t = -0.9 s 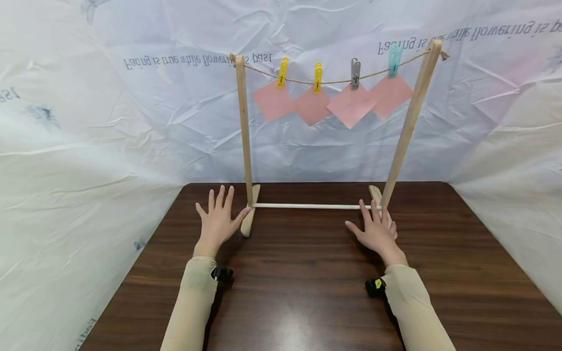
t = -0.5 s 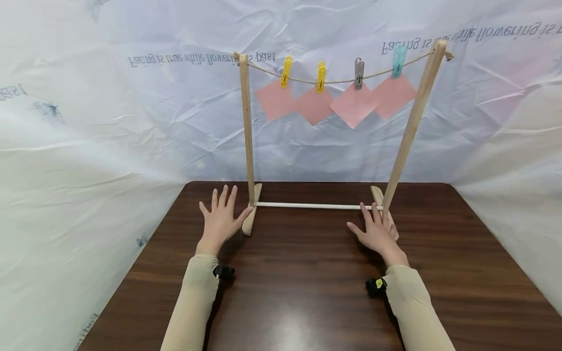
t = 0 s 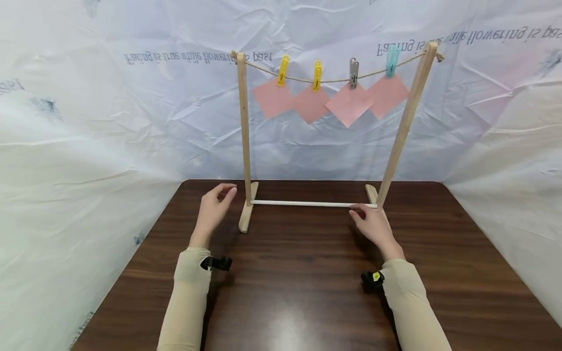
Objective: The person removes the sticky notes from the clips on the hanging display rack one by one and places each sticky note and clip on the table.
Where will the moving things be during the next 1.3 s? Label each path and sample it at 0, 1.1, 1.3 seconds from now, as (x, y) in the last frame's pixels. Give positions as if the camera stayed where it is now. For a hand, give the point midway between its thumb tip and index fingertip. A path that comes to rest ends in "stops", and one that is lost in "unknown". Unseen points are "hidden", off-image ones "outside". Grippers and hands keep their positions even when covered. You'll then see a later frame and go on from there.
left hand: (237, 187) (261, 131) (265, 126)
right hand: (354, 209) (365, 109) (360, 88)

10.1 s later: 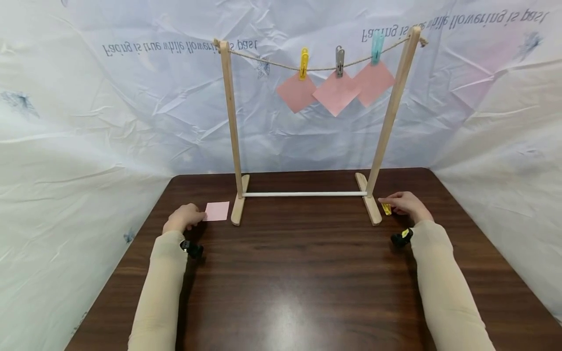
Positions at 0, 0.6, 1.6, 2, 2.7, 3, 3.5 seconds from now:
left hand: (200, 221) (208, 200) (262, 146) (278, 123) (291, 110) (293, 111) (295, 107)
right hand: (388, 200) (395, 199) (432, 167) (440, 149) (450, 118) (445, 99) (419, 48)

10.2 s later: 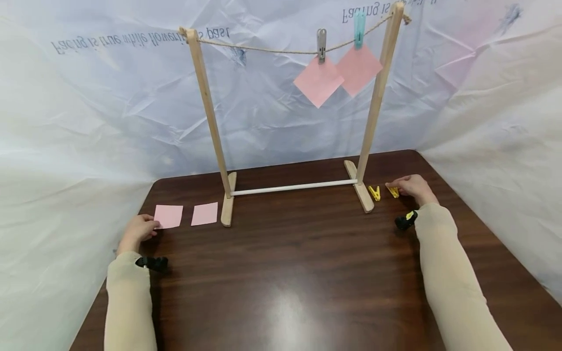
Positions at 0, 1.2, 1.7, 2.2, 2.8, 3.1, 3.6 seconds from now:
left hand: (155, 225) (150, 225) (148, 219) (173, 192) (215, 158) (250, 137) (283, 109)
right hand: (394, 185) (402, 181) (419, 172) (435, 147) (468, 100) (491, 64) (497, 1)

